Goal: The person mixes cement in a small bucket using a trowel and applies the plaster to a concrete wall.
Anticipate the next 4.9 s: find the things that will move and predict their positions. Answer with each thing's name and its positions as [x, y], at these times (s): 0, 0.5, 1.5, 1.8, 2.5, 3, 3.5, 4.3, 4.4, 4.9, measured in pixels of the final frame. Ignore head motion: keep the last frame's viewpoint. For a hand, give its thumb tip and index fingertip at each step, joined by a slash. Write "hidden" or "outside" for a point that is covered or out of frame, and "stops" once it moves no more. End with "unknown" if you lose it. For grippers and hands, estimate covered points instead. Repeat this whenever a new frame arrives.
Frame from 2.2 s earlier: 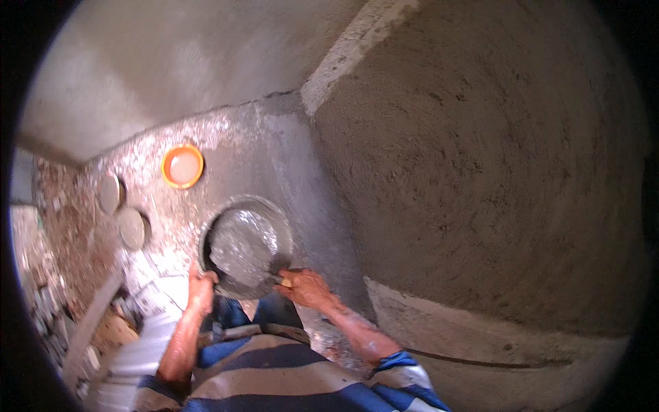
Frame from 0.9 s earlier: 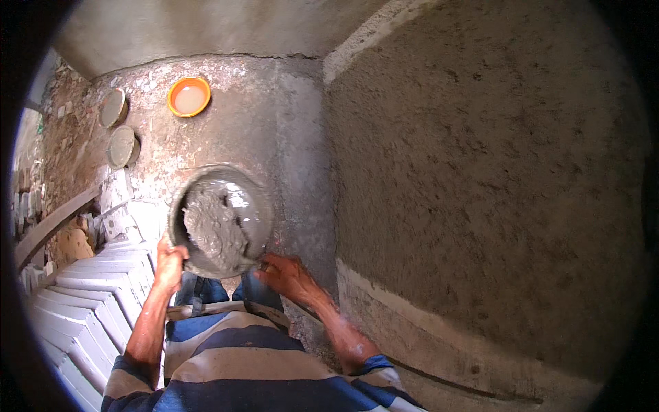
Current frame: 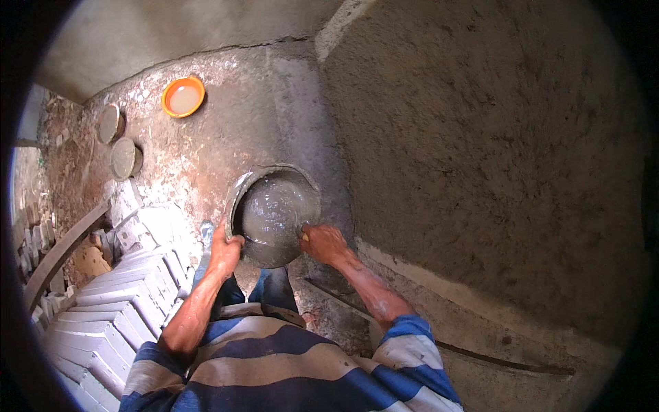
gray cement bucket: [273, 215] [205, 230] [228, 248] [226, 258] [259, 281] [235, 284] [290, 284] [236, 279] [259, 278] [234, 284]
metal trowel with yellow handle: [297, 225] [285, 223] [258, 287] [432, 243] [276, 299] [471, 299] [312, 295] [408, 262] [309, 274] [267, 316]
left hand: [237, 241]/[234, 210] [179, 267]/[173, 245] [196, 286]/[190, 261] [198, 288]/[197, 274] [221, 301]/[219, 276] [209, 310]/[206, 292] [255, 303]/[254, 279] [206, 309]/[206, 294] [225, 302]/[226, 289] [204, 316]/[196, 291]
right hand: [305, 238]/[310, 233] [318, 256]/[315, 254] [292, 300]/[291, 291] [433, 253]/[429, 251] [288, 313]/[292, 304] [452, 304]/[454, 298] [315, 307]/[324, 302] [417, 302]/[422, 291] [332, 294]/[336, 282] [297, 332]/[295, 325]

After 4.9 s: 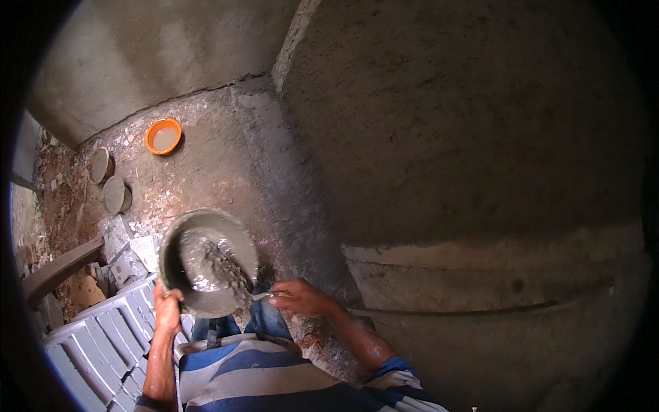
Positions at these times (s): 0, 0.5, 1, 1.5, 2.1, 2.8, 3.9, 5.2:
gray cement bucket: [208, 262] [224, 263] [222, 273] [206, 261] [170, 244] [171, 169] [158, 86] [154, 76]
metal trowel with yellow handle: [239, 286] [337, 240] [233, 296] hidden hidden [292, 145] [206, 69] [275, 24]
left hand: [178, 296]/[171, 269] [189, 288]/[189, 269] [182, 299]/[183, 274] [174, 285]/[177, 274] [147, 269]/[142, 245] [145, 195]/[143, 182] [128, 104]/[132, 93] [128, 92]/[130, 84]
right hand: [272, 302]/[272, 300] [364, 279]/[372, 267] [263, 322]/[268, 312] unknown

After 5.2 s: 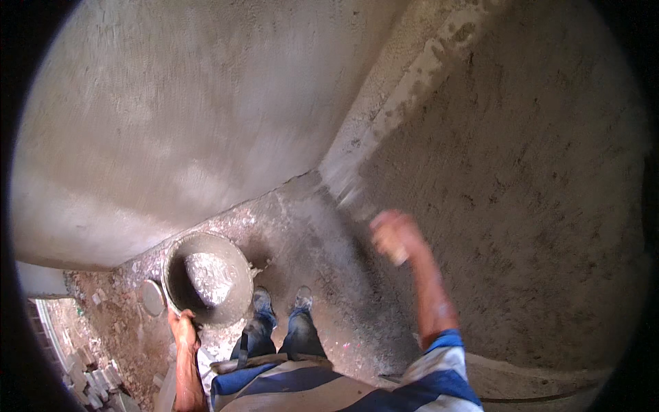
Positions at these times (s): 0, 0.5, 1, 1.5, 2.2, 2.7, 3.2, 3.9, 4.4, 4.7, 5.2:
gray cement bucket: [208, 279] [234, 282] [229, 305] [195, 306] [208, 340] [269, 357] [326, 373] [294, 393] outside outside outside
metal trowel with yellow handle: [355, 202] [286, 265] [243, 332] [504, 275] [229, 380] [434, 313] [335, 392] [401, 373] outside outside [458, 403]
left hand: [191, 317]/[183, 297] [206, 319]/[200, 297] [197, 341]/[191, 323] [171, 339]/[168, 323] [180, 376]/[174, 359] [243, 390]/[241, 377] [301, 407]/[286, 388] outside outside outside outside
right hand: [383, 223]/[378, 229] [320, 282]/[321, 277] [275, 351]/[273, 334] [475, 334]/[480, 326] [270, 395]/[268, 381] [463, 351]/[466, 340] [370, 397]/[366, 390] [427, 396]/[430, 381] outside outside outside/[477, 403]

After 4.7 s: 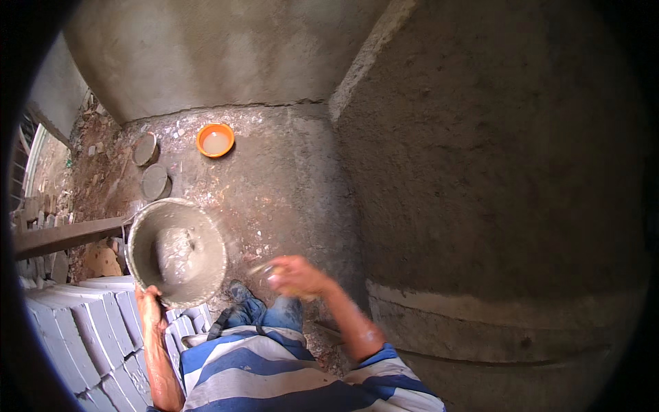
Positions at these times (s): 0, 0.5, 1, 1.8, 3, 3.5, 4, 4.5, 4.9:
gray cement bucket: [177, 253] [246, 235] [301, 233] [220, 240] [285, 246] [260, 252] [200, 265] [176, 248] [180, 224]
metal trowel with yellow handle: [255, 268] [399, 211] [337, 216] [233, 260] [290, 262] [257, 280] [357, 240] [347, 254] [341, 263]
left hand: [156, 289]/[151, 274] [217, 261]/[217, 262] [278, 253]/[269, 218] [193, 282]/[185, 266] [260, 264]/[258, 230] [227, 279]/[232, 244] [186, 296]/[178, 281] [175, 286]/[170, 276] [173, 251]/[168, 241]
right hand: [272, 277]/[267, 273] [417, 258]/[422, 242] [339, 228]/[343, 227] [267, 279]/[266, 262] [302, 280]/[302, 271] [268, 292]/[271, 280] [378, 263]/[369, 260] unknown

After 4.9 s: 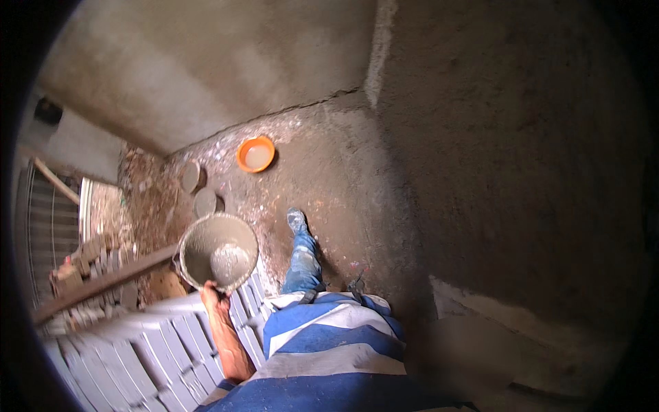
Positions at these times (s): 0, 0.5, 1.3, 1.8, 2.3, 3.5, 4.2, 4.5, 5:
gray cement bucket: [218, 253] [240, 169] [340, 191] [364, 191] [381, 217] [378, 210] [381, 216] [383, 222] [381, 216]
metal trowel with yellow handle: [393, 276] [390, 283] [356, 307] [414, 320] [410, 276] [408, 278] [395, 313] [388, 265] [409, 290]
left hand: [214, 280]/[209, 271] [218, 177]/[219, 176] [322, 178]/[326, 172] [356, 176]/[355, 175] [374, 205]/[383, 199] [371, 199]/[374, 191] [375, 206]/[382, 202] [379, 212]/[386, 207] [380, 207]/[386, 201]
right hand: [403, 316]/[405, 310] [372, 301]/[384, 295] [340, 306]/[341, 309] [402, 310]/[402, 314] [394, 276]/[398, 279] [394, 279]/[398, 282] [384, 307]/[389, 310] [377, 267]/[380, 267] [395, 286]/[398, 288]

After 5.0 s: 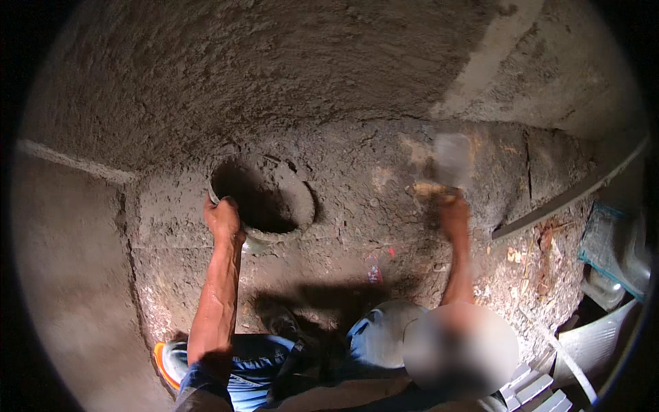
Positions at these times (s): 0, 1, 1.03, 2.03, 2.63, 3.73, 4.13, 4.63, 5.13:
gray cement bucket: [262, 200] [269, 204] [271, 203] [268, 196] [252, 210] [212, 244] [214, 243] [213, 238] [209, 230]
metal trowel with yellow handle: [451, 167] [426, 219] [414, 221] [413, 158] [371, 176] [331, 232] [308, 208] [301, 167] [233, 185]
left hand: [234, 199]/[229, 184] [259, 205]/[232, 191] [261, 205]/[233, 191] [253, 181]/[235, 168] [222, 218]/[215, 200] [201, 278]/[199, 280] [203, 280]/[202, 281] [198, 276]/[197, 273] [200, 257]/[190, 250]
right hand: [435, 196]/[441, 189] [417, 252]/[421, 242] [403, 252]/[407, 241] [407, 181]/[407, 175] [378, 205]/[382, 192] [359, 240]/[364, 233] [331, 201]/[344, 196] [307, 156]/[318, 148] [259, 174]/[264, 161]

